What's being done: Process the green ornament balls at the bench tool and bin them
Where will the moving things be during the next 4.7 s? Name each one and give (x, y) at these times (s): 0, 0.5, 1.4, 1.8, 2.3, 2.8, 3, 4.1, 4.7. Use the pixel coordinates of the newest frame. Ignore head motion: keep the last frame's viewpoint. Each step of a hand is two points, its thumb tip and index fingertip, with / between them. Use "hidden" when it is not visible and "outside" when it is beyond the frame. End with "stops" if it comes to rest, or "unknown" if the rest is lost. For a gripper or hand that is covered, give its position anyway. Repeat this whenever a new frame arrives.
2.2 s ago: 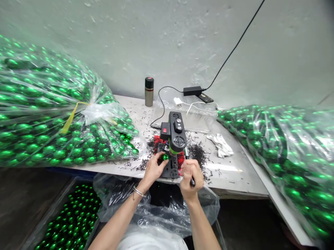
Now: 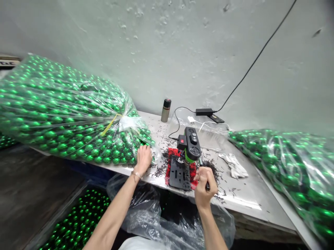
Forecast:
green ornament ball: hidden (153, 146) (183, 171) (184, 171) (183, 171) (177, 186) (166, 208) hidden hidden
green ornament ball: hidden hidden hidden hidden hidden hidden hidden (165, 163) (172, 165)
black drill press lever handle: (206, 183) (205, 184) (205, 185) (200, 188) (194, 187) (208, 181) (206, 184) stops
left hand: (150, 152)/(153, 150) (155, 147)/(154, 144) (182, 174)/(182, 167) (183, 174)/(181, 168) (183, 175)/(182, 168) (177, 191)/(175, 176) (158, 162)/(160, 158) (164, 164)/(166, 159) (172, 167)/(171, 163)
right hand: (202, 172)/(197, 178) (201, 173)/(196, 181) (201, 175)/(196, 184) (198, 180)/(192, 185) (194, 183)/(189, 186) (204, 170)/(200, 179) (203, 173)/(198, 182) stops

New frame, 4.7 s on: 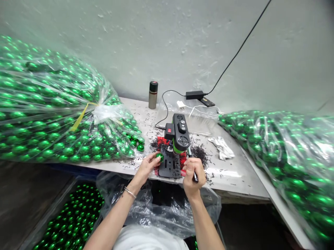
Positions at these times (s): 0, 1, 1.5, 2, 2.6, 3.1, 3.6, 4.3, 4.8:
green ornament ball: (160, 157) (172, 160) (171, 159) (171, 159) (155, 188) hidden hidden hidden hidden
green ornament ball: (140, 148) (140, 148) (140, 148) (140, 148) (144, 148) (147, 148) (164, 157) (170, 161) (172, 160)
black drill press lever handle: (194, 174) (189, 178) (187, 179) (192, 178) (193, 176) (192, 176) (192, 177) (192, 177) (189, 179)
left hand: (160, 158)/(160, 152) (172, 164)/(171, 157) (172, 165)/(170, 157) (172, 164)/(170, 157) (148, 155)/(149, 150) (151, 151)/(149, 144) (164, 156)/(163, 155) (171, 164)/(170, 158) (172, 164)/(171, 158)
right hand: (189, 164)/(184, 172) (186, 171)/(181, 176) (184, 174)/(180, 177) (188, 169)/(183, 175) (188, 167)/(185, 175) (188, 167)/(184, 175) (188, 167)/(184, 174) (187, 168)/(183, 175) (186, 172)/(181, 176)

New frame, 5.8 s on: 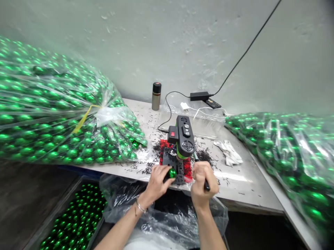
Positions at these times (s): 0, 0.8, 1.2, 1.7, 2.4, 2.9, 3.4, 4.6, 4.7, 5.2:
green ornament ball: hidden (146, 144) (164, 161) (173, 166) (175, 166) (175, 165) (167, 208) hidden hidden hidden
green ornament ball: hidden hidden hidden hidden hidden hidden hidden (164, 159) (168, 162) (174, 166)
black drill press lever handle: (205, 181) (198, 185) (199, 184) (200, 185) (193, 186) (191, 186) (201, 184) (198, 185) stops
left hand: (174, 179)/(173, 168) (149, 145)/(149, 143) (165, 161)/(162, 158) (174, 168)/(172, 162) (175, 169)/(173, 162) (175, 168)/(174, 161) (171, 194)/(170, 180) (167, 160)/(165, 156) (170, 163)/(168, 157) (177, 169)/(174, 161)
right hand: (198, 169)/(194, 180) (194, 174)/(189, 184) (195, 172)/(191, 183) (194, 173)/(189, 183) (190, 181)/(185, 184) (189, 180)/(184, 184) (197, 171)/(192, 182) (194, 174)/(188, 182) stops

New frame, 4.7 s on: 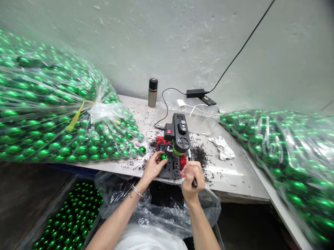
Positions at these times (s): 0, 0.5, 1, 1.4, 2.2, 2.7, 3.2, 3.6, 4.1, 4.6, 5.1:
green ornament ball: (164, 158) (171, 161) (171, 161) (170, 162) hidden hidden hidden hidden hidden hidden hidden
green ornament ball: hidden hidden hidden hidden hidden (139, 138) (161, 157) (168, 160) (170, 162) (171, 162) (169, 164)
black drill press lever handle: (193, 178) (193, 179) (189, 181) (185, 179) (195, 177) (193, 178) (194, 178) (194, 178) (191, 180) (188, 180) (200, 174)
left hand: (167, 159)/(164, 153) (173, 164)/(170, 157) (173, 165)/(171, 158) (173, 165)/(171, 158) (141, 144)/(143, 141) (143, 137)/(144, 135) (160, 155)/(159, 152) (169, 162)/(169, 155) (172, 164)/(171, 157) (172, 164)/(171, 157) (171, 169)/(170, 160)
right hand: (189, 168)/(183, 176) (189, 169)/(183, 176) (186, 176)/(181, 179) (184, 175)/(179, 179) (191, 165)/(185, 174) (190, 166)/(183, 176) (190, 167)/(184, 177) (190, 166)/(184, 176) (187, 171)/(182, 178) (186, 175)/(180, 178) (194, 163)/(188, 170)

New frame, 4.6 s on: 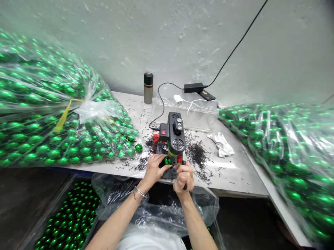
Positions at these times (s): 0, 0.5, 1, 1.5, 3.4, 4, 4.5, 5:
green ornament ball: (138, 149) (138, 149) (139, 147) (148, 154) hidden hidden hidden hidden
green ornament ball: hidden hidden hidden hidden (132, 141) (153, 156) (164, 158) (168, 160)
black drill press lever handle: (184, 181) (197, 176) (191, 179) (190, 180) (196, 169) (196, 169) (196, 169) (197, 174)
left hand: (170, 163)/(168, 156) (168, 169)/(167, 160) (143, 148)/(143, 146) (146, 152)/(149, 151) (134, 144)/(134, 138) (153, 153)/(153, 152) (166, 161)/(165, 154) (169, 163)/(168, 156)
right hand: (183, 176)/(176, 179) (190, 164)/(184, 172) (187, 167)/(181, 178) (187, 169)/(180, 179) (191, 219)/(193, 209) (189, 194)/(187, 188) (187, 188)/(183, 183) (185, 170)/(188, 161)

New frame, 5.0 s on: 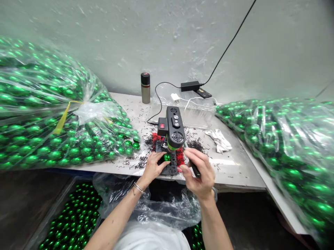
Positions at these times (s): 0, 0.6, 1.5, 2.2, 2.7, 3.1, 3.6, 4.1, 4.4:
green ornament ball: (167, 158) (167, 158) (162, 167) hidden hidden hidden hidden hidden hidden
green ornament ball: (136, 146) (136, 146) (136, 146) (145, 147) (163, 156) (166, 158) stops
black drill press lever handle: (194, 167) (184, 175) (191, 171) (190, 172) (193, 169) (191, 173) (184, 175) (180, 175) (194, 170)
left hand: (168, 160)/(167, 153) (169, 161)/(167, 154) (161, 166)/(156, 153) (148, 146)/(147, 143) (166, 159)/(164, 151) (170, 160)/(168, 153) stops
right hand: (183, 164)/(186, 155) (182, 171)/(177, 174) (187, 158)/(182, 168) (185, 161)/(181, 172) (187, 156)/(183, 167) (185, 162)/(181, 172) (181, 170)/(176, 174) (178, 170)/(173, 173) (187, 160)/(182, 170)

